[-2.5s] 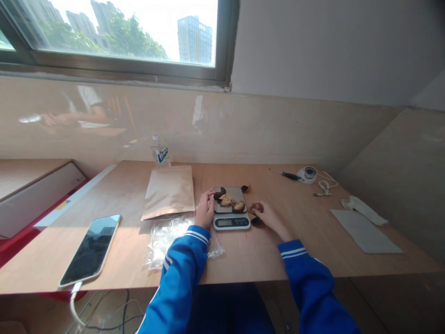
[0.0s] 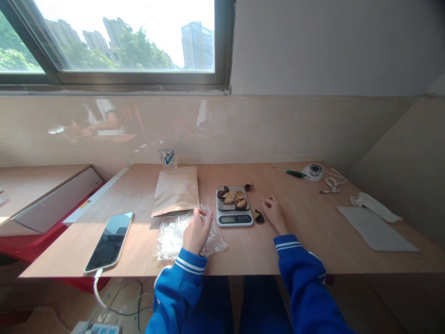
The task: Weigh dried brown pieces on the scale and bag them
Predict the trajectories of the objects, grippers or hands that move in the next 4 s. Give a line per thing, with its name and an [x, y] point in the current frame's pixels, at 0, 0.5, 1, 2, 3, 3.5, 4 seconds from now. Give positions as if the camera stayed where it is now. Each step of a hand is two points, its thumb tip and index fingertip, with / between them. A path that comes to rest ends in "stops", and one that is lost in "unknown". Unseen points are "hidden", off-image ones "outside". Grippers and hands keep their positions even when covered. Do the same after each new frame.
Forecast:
clear zip bag: [195, 234] [192, 235] [210, 228] [210, 209] [209, 212] [206, 214] [205, 215]
bunch of dried brown pieces: [232, 198] [232, 198] [232, 198] [235, 200] [219, 191] [224, 197] [229, 192]
left hand: [209, 212]/[205, 217] [213, 231]/[209, 240] [208, 231]/[205, 242] [207, 222]/[207, 233] [201, 219]/[204, 230] stops
right hand: [261, 199]/[265, 208] [266, 228]/[270, 234] [222, 230]/[219, 234] [230, 206]/[232, 195] [223, 191]/[218, 188] [222, 199]/[222, 195] [226, 191]/[228, 193]

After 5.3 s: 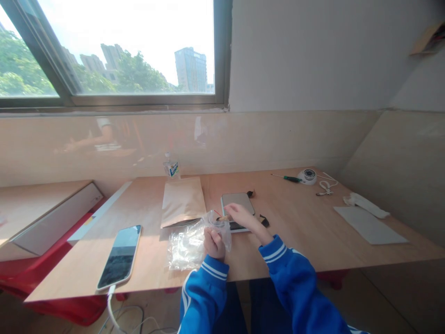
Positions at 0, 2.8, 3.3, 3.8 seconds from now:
clear zip bag: [218, 231] [237, 237] [235, 231] [249, 230]
bunch of dried brown pieces: [220, 228] [238, 242] [237, 235] [254, 234]
left hand: [212, 230]/[216, 235] [221, 221]/[218, 221] [223, 221]/[220, 222] [231, 222]/[229, 224]
right hand: [226, 207]/[222, 212] [246, 210]/[239, 208] [246, 213]/[237, 213] [268, 208]/[261, 215]

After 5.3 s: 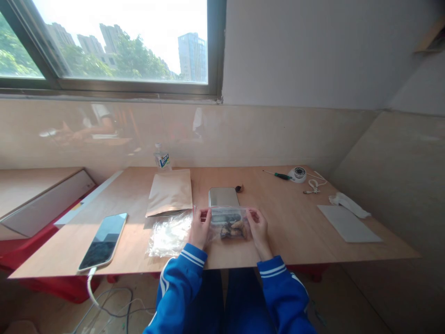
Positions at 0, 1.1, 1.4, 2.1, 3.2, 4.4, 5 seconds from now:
left hand: [210, 211]/[210, 212] [211, 212]/[211, 211] [210, 212]/[210, 211] [213, 213]/[213, 211] [216, 215]/[216, 214] [221, 216]/[221, 217] [222, 218]/[221, 218]
right hand: [247, 211]/[246, 211] [250, 210]/[249, 210] [249, 210]/[247, 208] [245, 212]/[244, 211] [246, 212]/[245, 212] [237, 216]/[237, 216] [231, 218]/[231, 218]

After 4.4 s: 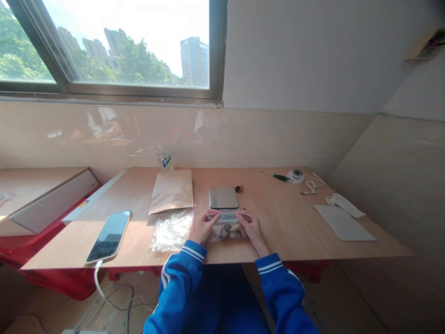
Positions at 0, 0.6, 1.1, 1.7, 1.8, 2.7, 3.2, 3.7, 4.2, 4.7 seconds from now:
clear zip bag: [228, 226] [225, 230] [217, 232] [218, 234] [225, 234] [259, 193] stops
bunch of dried brown pieces: [229, 231] [226, 233] [219, 232] [221, 236] [233, 239] [264, 200] stops
dark dried brown piece: hidden [247, 213] hidden hidden hidden [250, 206] [222, 195] stops
dark dried brown piece: [238, 188] [238, 188] [238, 188] [238, 188] [238, 188] [238, 188] [237, 189] [241, 189] [229, 197] [229, 197]
left hand: [221, 214]/[221, 215] [221, 215]/[221, 215] [218, 215]/[219, 214] [214, 212]/[219, 217] [214, 211]/[219, 219] [210, 210]/[216, 219] [210, 210]/[215, 220] [212, 211]/[216, 222] [213, 211]/[217, 222] [208, 212]/[215, 221]
right hand: [237, 214]/[237, 215] [231, 216]/[230, 216] [221, 214]/[222, 215] [227, 216]/[224, 222] [236, 214]/[232, 219] [247, 208]/[243, 204] [239, 192]/[234, 185] [243, 192]/[241, 193] [251, 194]/[248, 191] [255, 200]/[252, 194]

